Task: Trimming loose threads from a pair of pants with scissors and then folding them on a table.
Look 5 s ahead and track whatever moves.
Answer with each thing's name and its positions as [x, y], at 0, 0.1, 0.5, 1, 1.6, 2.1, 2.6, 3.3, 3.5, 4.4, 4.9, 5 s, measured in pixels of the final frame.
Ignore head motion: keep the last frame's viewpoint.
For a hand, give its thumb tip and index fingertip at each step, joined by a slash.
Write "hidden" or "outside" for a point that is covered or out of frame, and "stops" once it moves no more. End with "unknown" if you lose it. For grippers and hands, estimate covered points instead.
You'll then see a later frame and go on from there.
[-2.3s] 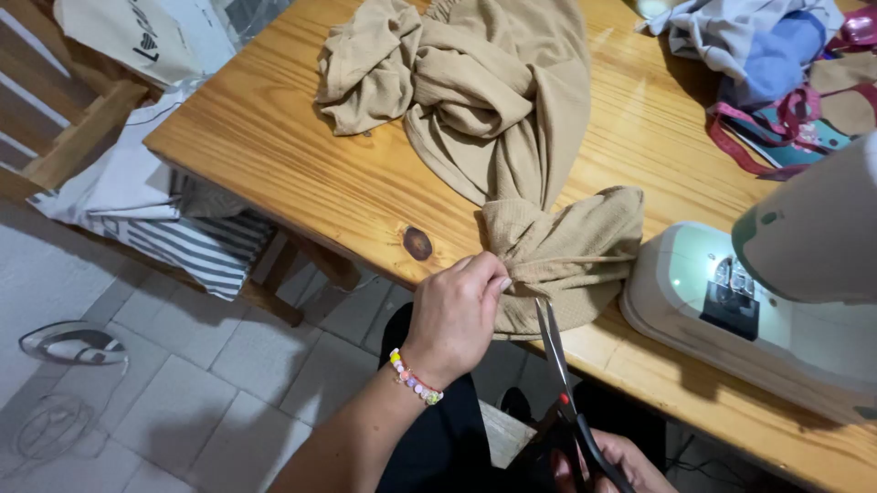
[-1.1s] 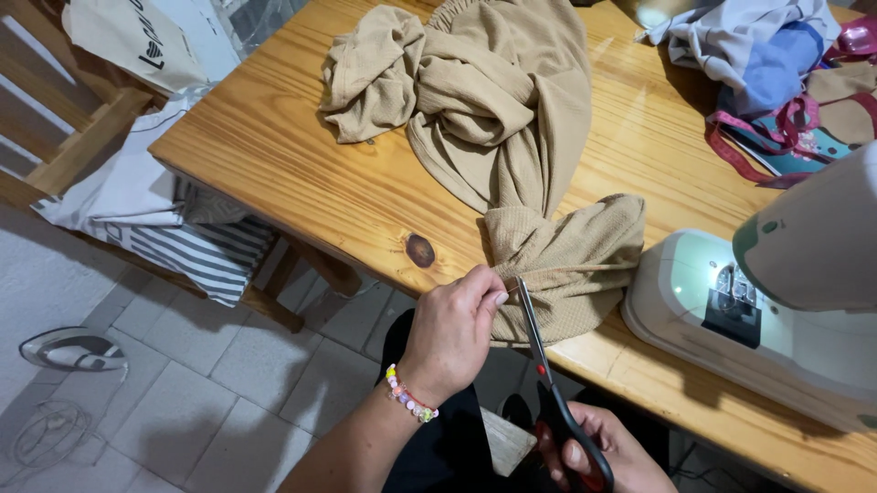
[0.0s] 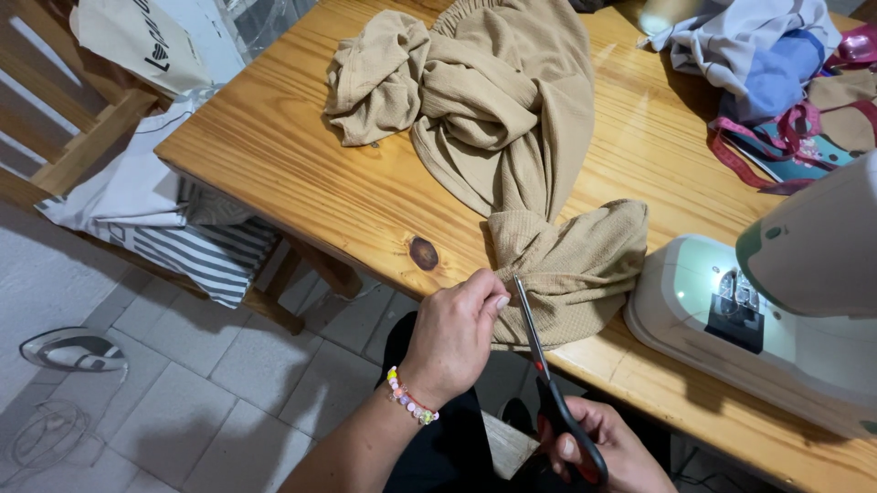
black and red scissors: [540, 367] [541, 377] [602, 393] [585, 393] [566, 389] [564, 387] [551, 382] [549, 378] [555, 374] [536, 379] [577, 370] [581, 376]
left hand: [501, 297]/[501, 304] [491, 276]/[495, 290] [536, 289]/[539, 264] [521, 291]/[526, 294] [507, 289]/[508, 287] [520, 287]/[522, 288] [515, 290]/[516, 289] [506, 290]/[506, 290] [498, 286]/[501, 286] [489, 291]/[489, 294] [419, 268]/[424, 241] [450, 286]/[457, 280]
right hand: [561, 443]/[549, 443] [567, 456]/[544, 450] [624, 478]/[591, 475] [607, 474]/[583, 474] [593, 469]/[572, 475] [599, 465]/[573, 478] [590, 459]/[559, 469] [578, 454]/[550, 455] [590, 451]/[560, 461] [578, 454]/[545, 461] [610, 454]/[567, 455] [618, 466]/[587, 463]

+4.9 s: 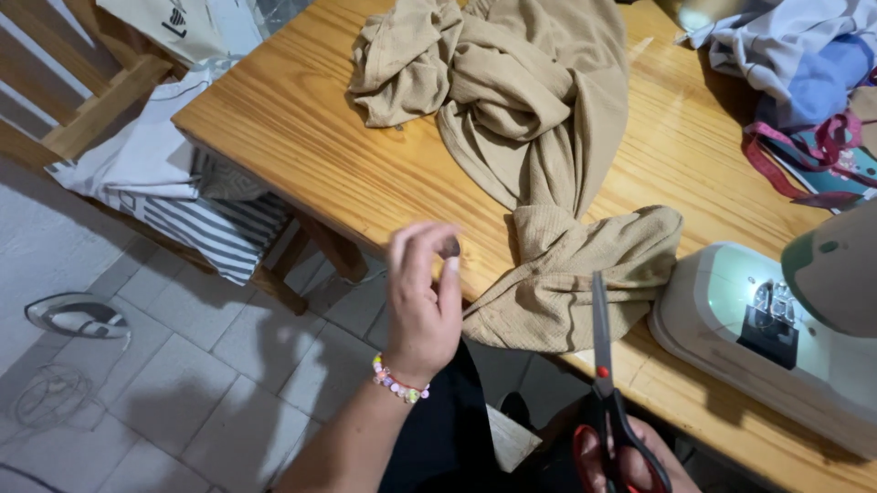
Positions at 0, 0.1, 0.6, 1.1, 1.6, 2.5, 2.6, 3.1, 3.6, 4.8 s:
black and red scissors: [603, 373] [607, 378] [569, 402] [568, 404] [548, 406] [534, 403] [531, 404] [529, 397] [525, 393] [540, 409]
left hand: [450, 257]/[457, 230] [480, 278]/[488, 272] [496, 325]/[507, 300] [483, 319]/[494, 303] [481, 317]/[498, 313] [484, 309]/[488, 310] [482, 310]/[485, 312] [477, 307]/[482, 310] stops
right hand: [636, 460]/[586, 456] [644, 473]/[606, 466] [604, 475]/[584, 482] [610, 481]/[592, 489] [593, 486]/[562, 489] [581, 479]/[546, 488] [580, 478]/[548, 491] [570, 472]/[543, 479] [561, 468]/[533, 470] [581, 483]/[555, 490]

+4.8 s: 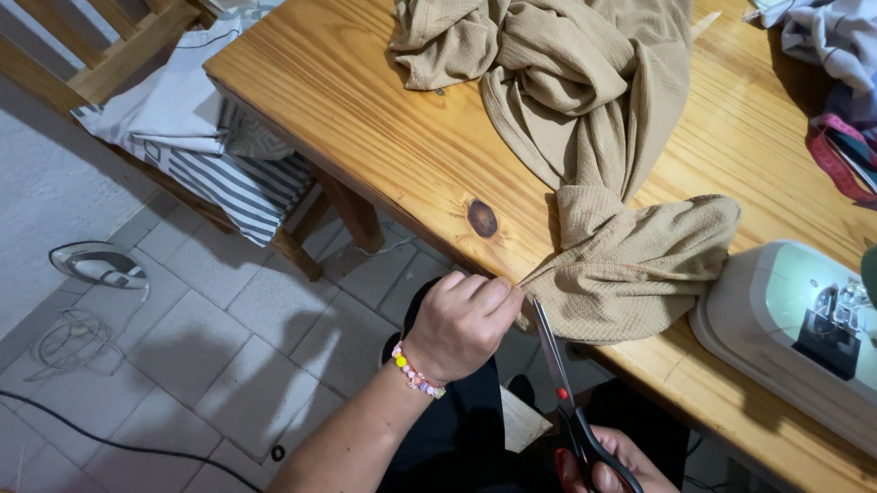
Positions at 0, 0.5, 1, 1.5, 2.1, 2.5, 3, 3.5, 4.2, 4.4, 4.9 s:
beige pants: [586, 119] [588, 121] [587, 122] [586, 122] [599, 119] [617, 125] [615, 172] [615, 172] [626, 183] stops
black and red scissors: [563, 394] [555, 395] [551, 392] [580, 386] [631, 398] [659, 417] [702, 446] [671, 479] outside outside [599, 492]
left hand: [519, 289]/[513, 296] [514, 300]/[512, 302] [510, 301]/[512, 302] [479, 293]/[494, 274] [585, 299]/[576, 254] [616, 353]/[621, 347] [584, 428]/[565, 429] [602, 441]/[590, 409] [583, 406]/[580, 408] [581, 409]/[579, 411] [577, 411]/[579, 414]
right hand: [604, 472]/[571, 475] [601, 472]/[564, 476] [592, 472]/[559, 472] [619, 473]/[579, 470] [655, 477]/[625, 473] unknown

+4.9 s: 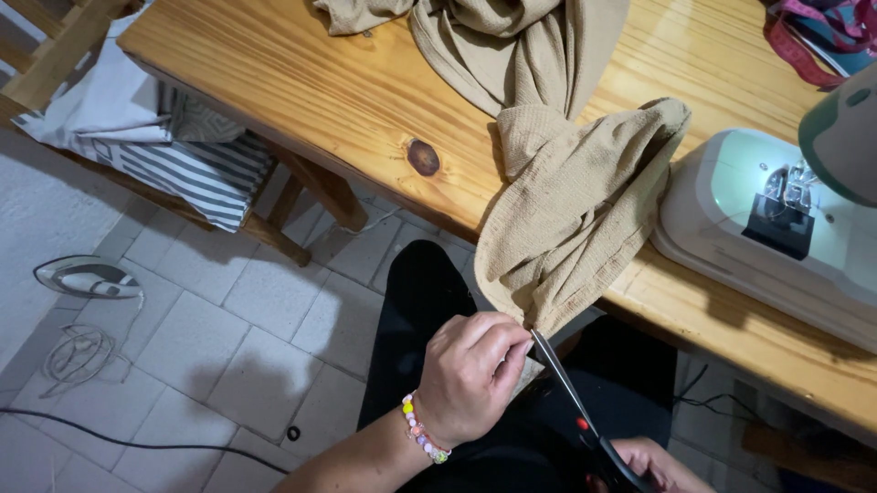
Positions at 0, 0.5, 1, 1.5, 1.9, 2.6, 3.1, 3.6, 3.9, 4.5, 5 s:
black and red scissors: [584, 425] [593, 414] [583, 423] [577, 417] [565, 415] [584, 402] [583, 401] [535, 386] [547, 392] [565, 424] [570, 424]
left hand: [525, 337]/[526, 339] [521, 339]/[523, 342] [492, 343]/[494, 341] [482, 336]/[491, 335] [487, 336]/[491, 336] [468, 337]/[460, 346] [469, 299]/[471, 309] [444, 314]/[448, 324] [413, 300]/[420, 310] [467, 328]/[463, 332] [487, 326]/[470, 335]
right hand: [631, 466]/[602, 487] [636, 468]/[605, 481] [635, 457]/[602, 477] [641, 471]/[593, 475] [613, 477]/[588, 475] [623, 472]/[595, 466] [599, 468]/[597, 468] [579, 456]/[564, 464] [595, 464]/[570, 465] [600, 478]/[625, 468] [598, 492]/[624, 481]

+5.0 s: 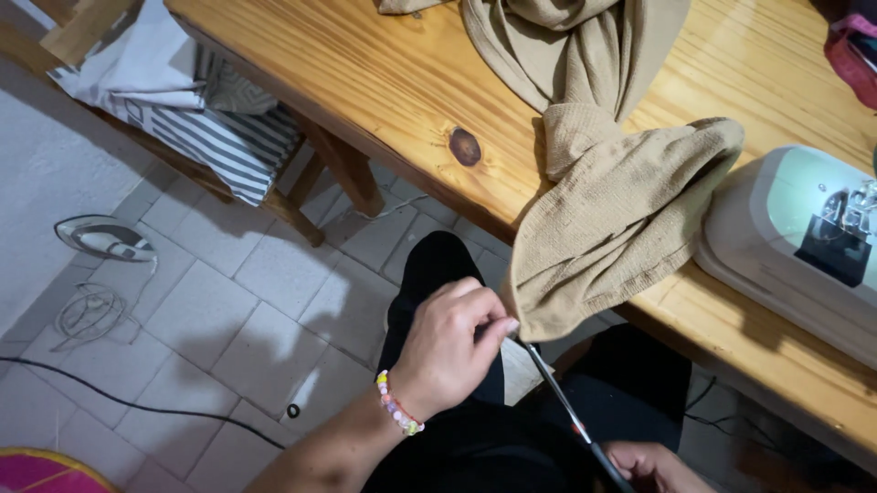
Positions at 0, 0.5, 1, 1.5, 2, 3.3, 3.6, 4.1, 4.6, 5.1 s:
beige pants: [584, 93] [598, 86] [602, 81] [603, 82] [601, 80] [595, 79] [591, 77] [594, 80] [594, 75] [588, 80]
black and red scissors: [580, 429] [640, 436] [635, 405] [622, 400] [624, 392] [667, 389] [633, 395] [613, 409] [632, 408] [652, 408]
left hand: [513, 323]/[496, 329] [610, 321]/[628, 304] [610, 302]/[621, 299] [620, 287]/[652, 281] [612, 286]/[646, 278] [550, 311]/[560, 304] [543, 288]/[562, 287] [555, 305]/[601, 262] [527, 292]/[513, 297] [599, 253]/[622, 209]
right hand: outside/[630, 490] outside [702, 481]/[636, 479] [692, 466]/[617, 474] [671, 482]/[621, 468] [691, 482]/[640, 460] [658, 477]/[618, 464] [627, 484]/[602, 474] unknown

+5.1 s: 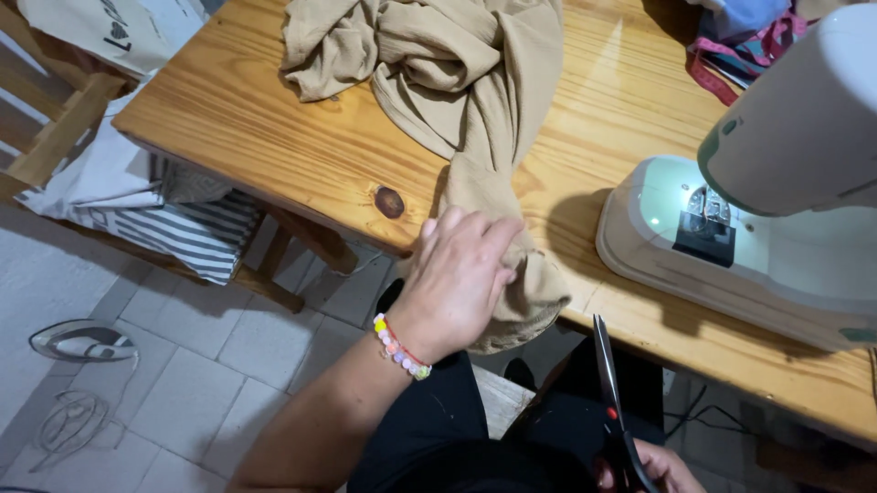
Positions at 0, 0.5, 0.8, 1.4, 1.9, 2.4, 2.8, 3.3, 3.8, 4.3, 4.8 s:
black and red scissors: [614, 414] [606, 409] [620, 400] [647, 430] [643, 423] [638, 418] [635, 414] [631, 410] [631, 408] [694, 393] [639, 399]
left hand: [513, 276]/[523, 235] [480, 304]/[499, 283] [553, 368]/[518, 348] [587, 363]/[589, 352] [596, 373]/[594, 362] [594, 372]/[591, 364] [592, 370]/[586, 364] [592, 370]/[579, 371] [590, 370]/[579, 367] [550, 391]/[552, 389] [558, 397]/[555, 391]
right hand: [626, 489]/[605, 483] [621, 483]/[600, 478] [610, 488]/[605, 443] [661, 474]/[684, 461] [657, 473]/[676, 457] [639, 471]/[672, 448] [633, 463]/[670, 446] [639, 464]/[666, 439] [642, 460]/[663, 444] [635, 452]/[640, 418] [555, 420]/[572, 393]

